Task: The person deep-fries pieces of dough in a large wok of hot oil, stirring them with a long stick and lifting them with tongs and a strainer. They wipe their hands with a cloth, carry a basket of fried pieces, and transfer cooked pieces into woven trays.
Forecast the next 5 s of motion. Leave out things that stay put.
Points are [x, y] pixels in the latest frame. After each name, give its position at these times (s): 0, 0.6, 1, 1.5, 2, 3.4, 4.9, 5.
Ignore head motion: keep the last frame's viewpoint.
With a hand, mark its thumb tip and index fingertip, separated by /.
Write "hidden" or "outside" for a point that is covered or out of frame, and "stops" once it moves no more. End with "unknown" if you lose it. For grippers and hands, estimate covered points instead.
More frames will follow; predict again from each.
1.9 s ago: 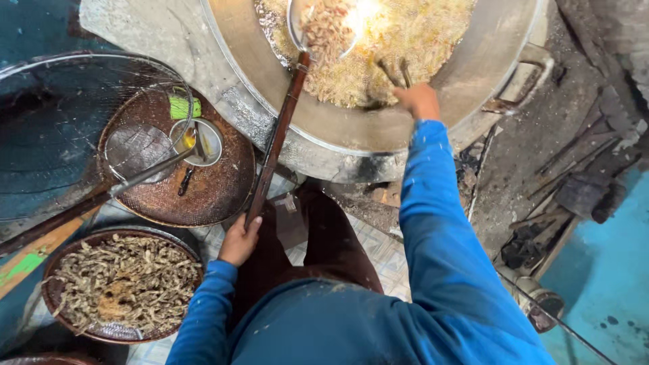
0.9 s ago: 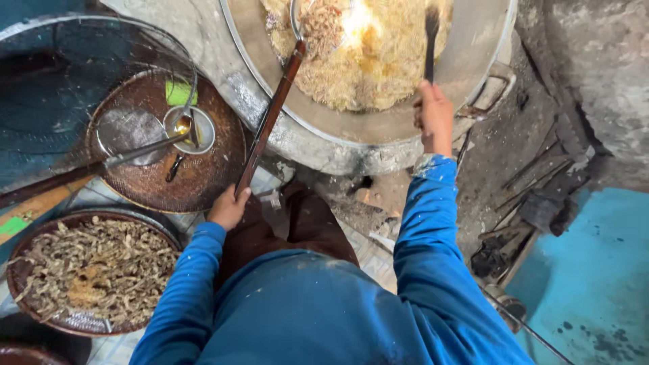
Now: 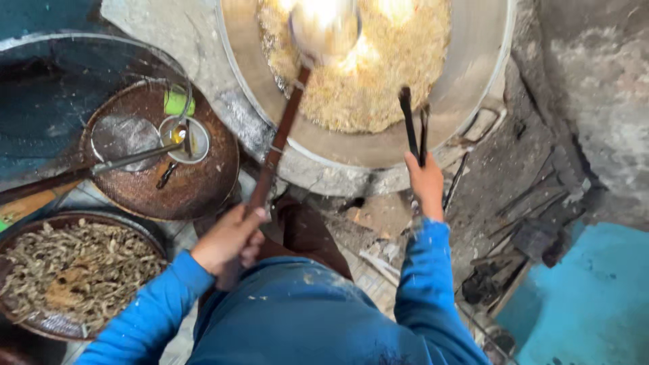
wire strainer with long wooden handle: [286, 124] [301, 90] [281, 86] [284, 107] [282, 124] [284, 129] [273, 130] [271, 131]
black tongs: [416, 132] [423, 162] [321, 39] [364, 50] [334, 78] [368, 128] [369, 100] [393, 105]
left hand: [257, 217]/[257, 221] [302, 141]/[304, 150] [284, 169]/[285, 177] [273, 204]/[274, 206] [245, 226]/[248, 224] [231, 222]/[231, 214] [224, 209]/[225, 211] [224, 209]/[226, 209]
right hand: [406, 152]/[419, 149] [415, 178]/[431, 175] [319, 71]/[340, 30] [357, 79]/[361, 79] [347, 94]/[348, 108] [367, 150]/[383, 146] [380, 126]/[377, 142] [394, 126]/[389, 137]

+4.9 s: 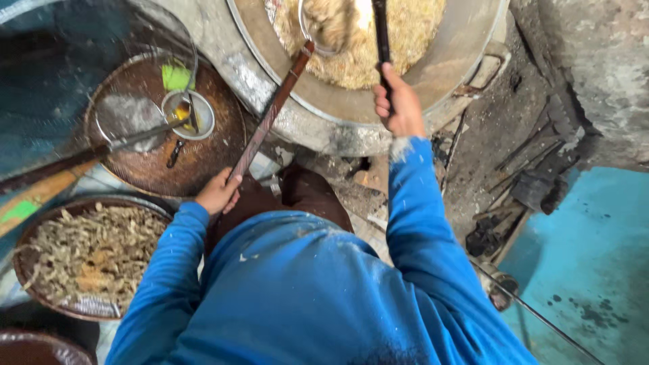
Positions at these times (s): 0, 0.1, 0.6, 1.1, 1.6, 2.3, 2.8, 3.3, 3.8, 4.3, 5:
black tongs: [383, 46] [409, 49] [376, 75] [441, 60] [370, 57] [350, 89] [347, 92] [373, 72] [372, 82] [358, 39] [386, 61]
left hand: [245, 173]/[245, 176] [245, 173]/[246, 173] [242, 171]/[243, 170] [242, 166]/[243, 166] [239, 170]/[240, 168] [240, 175]/[242, 175] [242, 173]/[242, 173] [246, 172]/[246, 171] [243, 173]/[245, 171] [225, 185]/[225, 173] [217, 185]/[219, 178]
right hand: [395, 73]/[392, 90] [411, 71]/[405, 83] [379, 94]/[390, 100] [435, 76]/[421, 83] [377, 91]/[396, 84] [361, 100]/[351, 115] [355, 90]/[334, 101] [383, 76]/[364, 81] [368, 102]/[372, 103] [369, 67]/[371, 76] [387, 89]/[386, 95]

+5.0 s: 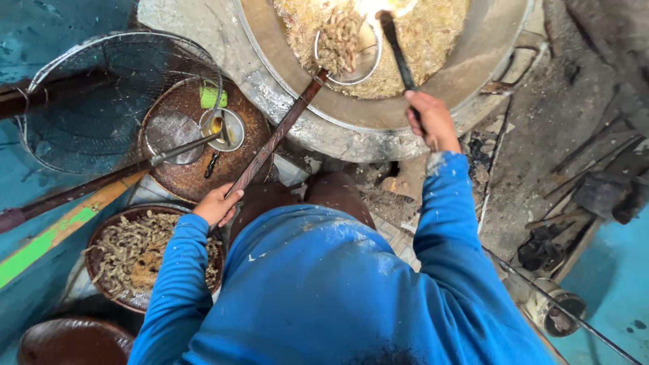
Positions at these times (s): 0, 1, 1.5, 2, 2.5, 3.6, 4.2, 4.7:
wire strainer with long wooden handle: [298, 108] [295, 113] [286, 110] [286, 111] [274, 88] [304, 88] [300, 108] [298, 111]
black tongs: [402, 64] [368, 60] [412, 50] [389, 95] [394, 104] [408, 56] [367, 60] [410, 43]
left hand: [242, 193]/[245, 187] [238, 191]/[234, 174] [245, 190]/[249, 186] [241, 192]/[245, 189] [216, 190]/[213, 164] [263, 183]/[267, 173] [265, 194]/[263, 178] [260, 198]/[259, 184]
right hand: [404, 92]/[403, 99] [384, 81]/[390, 82] [418, 85]/[416, 84] [391, 113]/[400, 129] [391, 114]/[409, 121] [419, 89]/[415, 100] [364, 86]/[384, 75] [409, 72]/[410, 87]

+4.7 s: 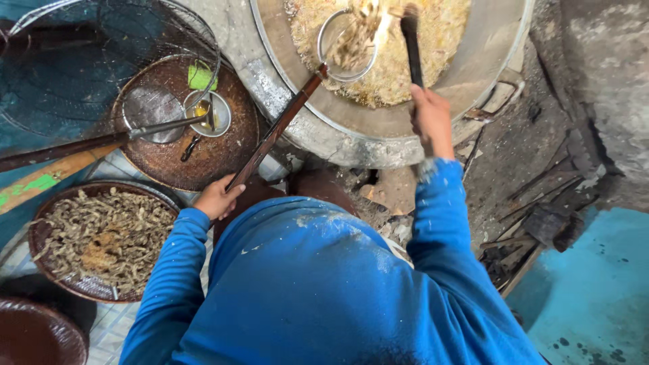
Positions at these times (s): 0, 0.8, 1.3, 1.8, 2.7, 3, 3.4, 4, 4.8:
black tongs: [414, 59] [387, 71] [390, 77] [378, 75] [387, 92] [360, 88] [385, 76] [366, 79] [394, 85]
right hand: [409, 85]/[407, 100] [382, 85]/[383, 99] [393, 90]/[392, 104] [394, 96]/[404, 79] [372, 104]/[384, 99] [363, 104]/[372, 115] [377, 102]/[378, 106] [372, 103]/[383, 100] [380, 102]/[386, 99]

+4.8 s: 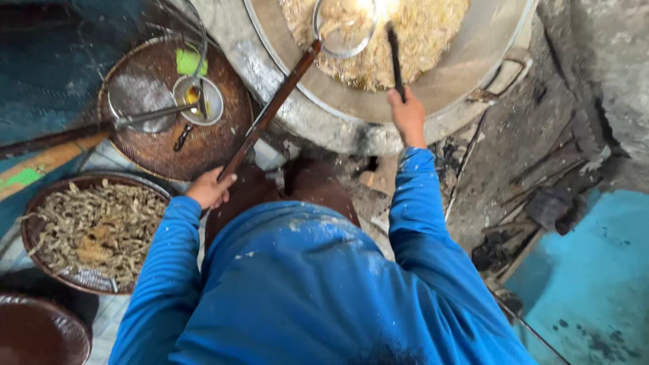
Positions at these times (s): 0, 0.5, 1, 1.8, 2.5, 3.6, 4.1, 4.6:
wire strainer with long wooden handle: [286, 87] [283, 97] [303, 99] [302, 103] [298, 98] [265, 83] [335, 51] [355, 15]
black tongs: [396, 64] [381, 66] outside [389, 47] [379, 73] [382, 84] [453, 121] [433, 158]
left hand: [238, 173]/[238, 167] [238, 176]/[234, 151] [265, 196]/[255, 170] [252, 187]/[252, 187] [242, 183]/[242, 162] [229, 176]/[217, 146] [341, 88]/[335, 104] [349, 79]/[341, 85]
right hand: [382, 83]/[388, 79] [377, 83]/[405, 68] outside [384, 78]/[385, 79] [376, 94]/[384, 87] [374, 105]/[392, 96] [435, 147]/[457, 143] [423, 173]/[441, 167]

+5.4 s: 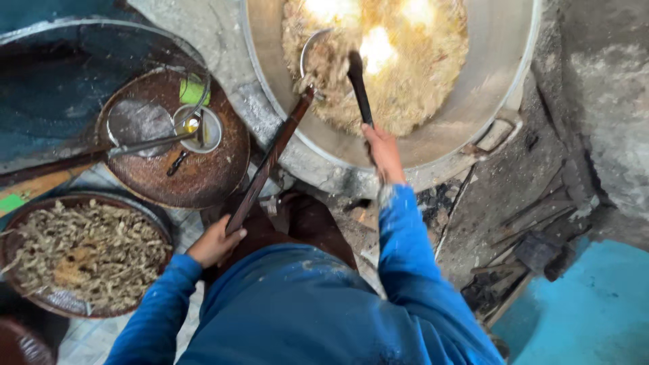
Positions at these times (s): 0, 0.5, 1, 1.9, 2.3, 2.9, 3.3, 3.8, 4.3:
wire strainer with long wooden handle: [287, 130] [287, 132] [269, 121] [269, 120] [269, 120] [362, 137] [449, 112] [425, 36] [329, 90]
black tongs: [361, 94] [363, 115] [357, 127] [397, 130] [409, 143] [438, 201] [448, 217] [451, 230] [427, 173]
left hand: [244, 232]/[239, 230] [233, 230]/[230, 220] [221, 233]/[212, 223] [225, 218]/[216, 203] [228, 224]/[222, 209] [327, 154]/[342, 162] [404, 139]/[402, 150] [422, 77]/[424, 92] [324, 147]/[323, 165]
right hand: [362, 118]/[358, 121] [367, 135]/[375, 133] [351, 141]/[368, 149] [396, 146]/[391, 151] [393, 157]/[407, 164] [423, 217]/[444, 221] [430, 233]/[454, 239] [434, 246]/[456, 252] [420, 196]/[435, 189]

